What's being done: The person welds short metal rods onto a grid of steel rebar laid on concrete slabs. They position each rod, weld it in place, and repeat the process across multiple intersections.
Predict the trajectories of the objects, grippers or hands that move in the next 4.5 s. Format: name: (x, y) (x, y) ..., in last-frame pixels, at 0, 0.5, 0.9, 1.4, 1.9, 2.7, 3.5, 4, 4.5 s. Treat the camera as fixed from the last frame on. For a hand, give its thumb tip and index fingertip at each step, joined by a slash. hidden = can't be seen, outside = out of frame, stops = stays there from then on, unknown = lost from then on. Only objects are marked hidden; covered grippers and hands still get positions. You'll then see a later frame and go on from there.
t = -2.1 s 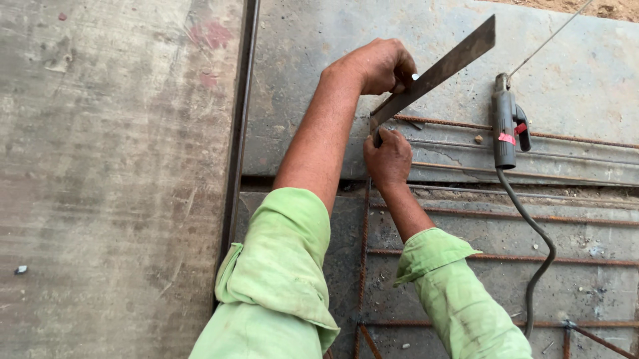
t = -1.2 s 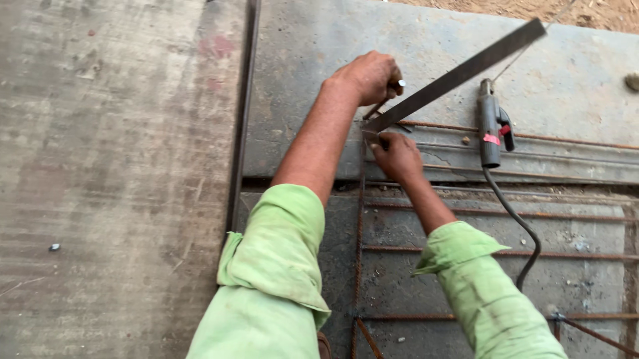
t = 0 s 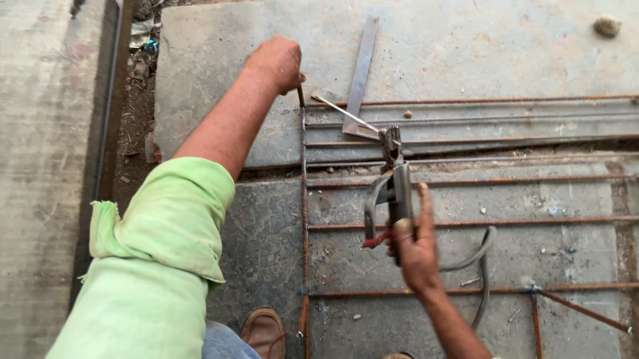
black welding electrode holder: (398, 194) (357, 182) (353, 188) (347, 190) (345, 190) (344, 188) (340, 187) (345, 189) (338, 187)
right hand: (401, 218)/(428, 185) (328, 223)/(371, 177) (324, 222)/(367, 175) (321, 226)/(365, 178) (323, 226)/(363, 176) (323, 226)/(359, 174) (318, 226)/(357, 172) (322, 226)/(361, 177) (317, 226)/(356, 174)

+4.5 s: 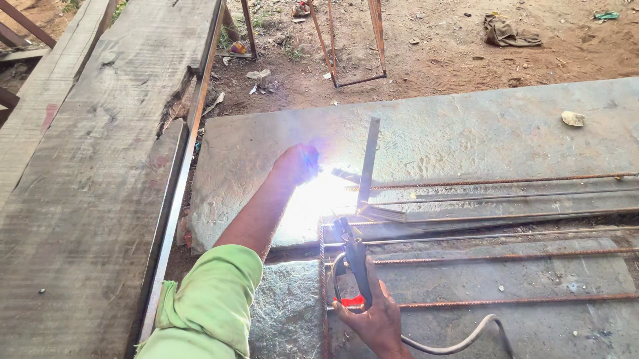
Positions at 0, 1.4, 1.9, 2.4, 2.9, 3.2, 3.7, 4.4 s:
steel try square: (366, 179) (365, 185) outside hidden hidden hidden hidden hidden
black welding electrode holder: (356, 265) outside outside hidden hidden hidden hidden hidden
left hand: (319, 163)/(315, 163) (373, 237)/(374, 231) outside unknown
right hand: (336, 306)/(371, 253) outside outside unknown

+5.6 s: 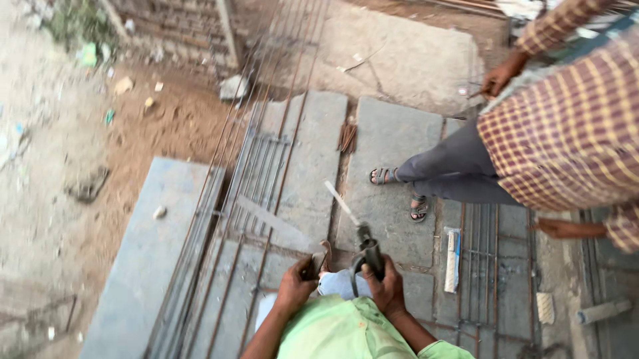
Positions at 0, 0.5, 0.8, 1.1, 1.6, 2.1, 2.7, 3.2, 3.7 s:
steel try square: (288, 231) (275, 226) (271, 223) (253, 212) (235, 195) (245, 169) (238, 147) (248, 143) (271, 151)
black welding electrode holder: (370, 253) (360, 222) (326, 197) (265, 105) (273, 133) (282, 132) (303, 50) (306, 109) (297, 112)
left hand: (318, 282)/(311, 254) (326, 269)/(314, 247) (318, 261)/(307, 241) (304, 249)/(294, 229) (278, 232)/(275, 214) (278, 209)/(277, 191) (285, 179)/(278, 166) (267, 176)/(267, 165) (261, 176)/(269, 173)
right hand: (364, 266)/(372, 259) (372, 249)/(371, 232) (345, 227)/(347, 206) (308, 150)/(311, 129) (308, 179)/(313, 157) (321, 175)/(313, 154) (347, 102)/(330, 85) (325, 139)/(331, 120) (318, 126)/(326, 109)

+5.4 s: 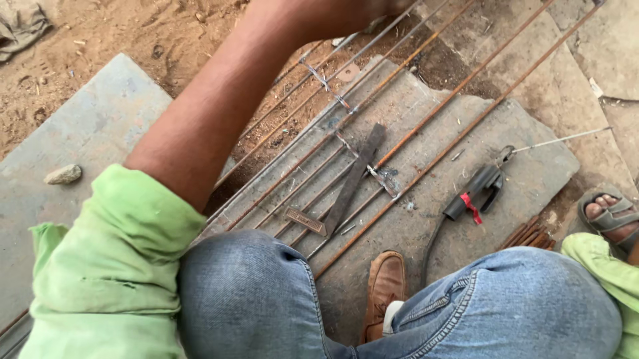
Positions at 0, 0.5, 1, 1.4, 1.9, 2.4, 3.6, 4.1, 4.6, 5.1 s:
black welding electrode holder: (477, 189) (477, 189) (477, 189) (477, 189) (477, 189) (477, 189) (480, 188) (511, 181) (398, 93) (353, 109)
short metal rod: hidden hidden (301, 9) (297, 40) (298, 49) stops

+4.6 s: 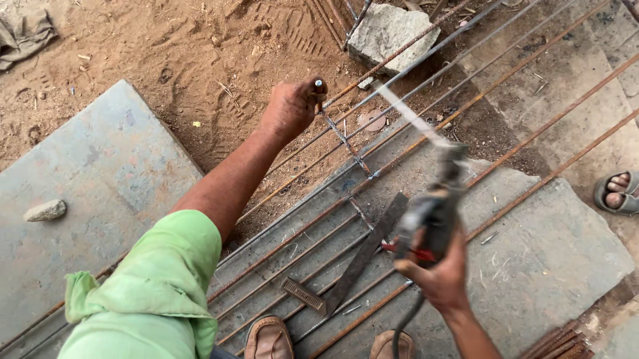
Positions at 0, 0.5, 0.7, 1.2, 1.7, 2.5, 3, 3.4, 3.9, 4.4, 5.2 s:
steel try square: (357, 266) (357, 266) (357, 266) (357, 266) (357, 266) (357, 266) (357, 266) (357, 266) (357, 266) (357, 266) (369, 251)
black welding electrode holder: (436, 214) (375, 201) (371, 197) (369, 199) (368, 198) (397, 217) (506, 270) (498, 300) stops
left hand: (320, 90)/(323, 92) (318, 91)/(323, 93) (317, 90)/(322, 93) (317, 92)/(320, 95) (321, 97)/(326, 96) (320, 99)/(325, 97) (323, 96)/(321, 97) (321, 89)/(324, 95) (324, 88)/(323, 94) (324, 86)/(322, 88) (290, 124)/(287, 111)
right hand: (403, 269)/(436, 212) (345, 243)/(379, 209) (342, 238)/(377, 199) (340, 236)/(373, 197) (339, 236)/(373, 200) (377, 242)/(410, 212) (462, 268)/(477, 263) (458, 290)/(476, 282) (343, 310)/(328, 292) (340, 304)/(330, 281) (377, 305)/(370, 277)

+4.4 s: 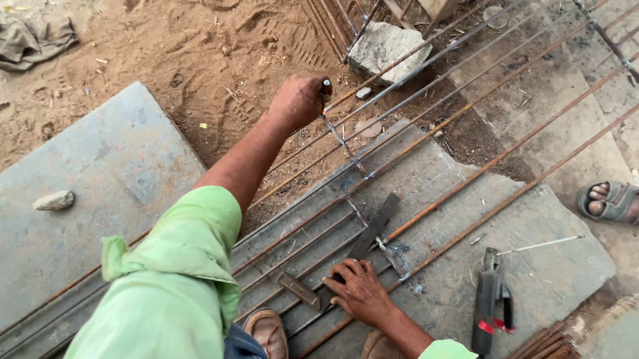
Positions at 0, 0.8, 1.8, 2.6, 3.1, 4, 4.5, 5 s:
steel try square: (359, 251) (339, 235) (411, 63) (353, 100) (367, 96) (352, 218) (333, 262) (333, 262)
black welding electrode holder: (488, 304) (488, 304) (488, 304) (488, 304) (488, 304) (488, 304) (488, 304) (494, 280)
left hand: (326, 93)/(323, 95) (292, 128)/(290, 117) (292, 136)/(293, 137) (290, 140)/(286, 145) (289, 142)/(285, 145) (284, 141)/(278, 144) (335, 79)/(328, 86) (336, 81)/(329, 85)
right hand: (335, 302)/(325, 280) (370, 305)/(364, 277) (434, 181)/(428, 148) (351, 151)/(355, 143) (352, 151)/(358, 148) (350, 299)/(349, 286) (423, 280)/(444, 262) (486, 292)/(510, 279)

